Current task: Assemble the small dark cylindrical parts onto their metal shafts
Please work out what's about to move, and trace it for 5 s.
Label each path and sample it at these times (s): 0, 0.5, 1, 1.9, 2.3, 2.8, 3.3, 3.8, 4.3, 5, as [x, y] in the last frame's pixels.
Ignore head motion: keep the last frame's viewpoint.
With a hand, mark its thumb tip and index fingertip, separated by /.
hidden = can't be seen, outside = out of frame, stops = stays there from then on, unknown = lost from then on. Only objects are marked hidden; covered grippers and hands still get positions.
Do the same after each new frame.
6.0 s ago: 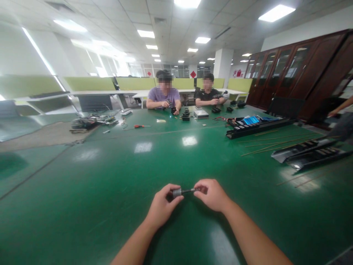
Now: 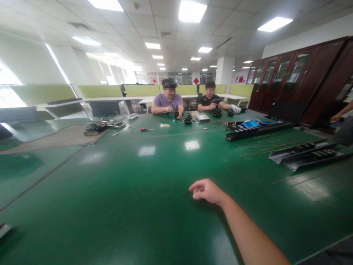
right hand: [193, 198]/[189, 191] [194, 198]/[190, 191] [193, 199]/[189, 191] [189, 201]/[185, 186] [187, 199]/[184, 191] [186, 198]/[183, 194] [186, 198]/[183, 196] [187, 199]/[184, 198] stops

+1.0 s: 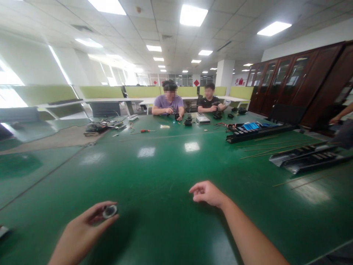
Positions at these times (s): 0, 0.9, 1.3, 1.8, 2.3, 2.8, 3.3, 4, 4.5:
right hand: [193, 201]/[189, 193] [189, 203]/[185, 188] [187, 202]/[184, 193] [186, 200]/[183, 196] [186, 200]/[183, 198] [187, 201]/[184, 200] stops

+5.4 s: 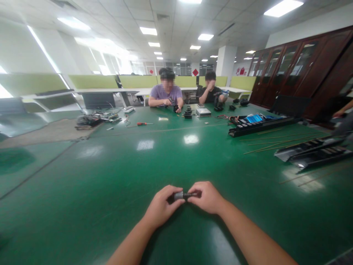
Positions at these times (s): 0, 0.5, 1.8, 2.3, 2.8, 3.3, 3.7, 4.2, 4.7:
right hand: [189, 199]/[188, 197] [189, 199]/[188, 197] [191, 197]/[190, 196] [191, 196]/[190, 195] [191, 196]/[190, 194] [192, 195]/[191, 194] stops

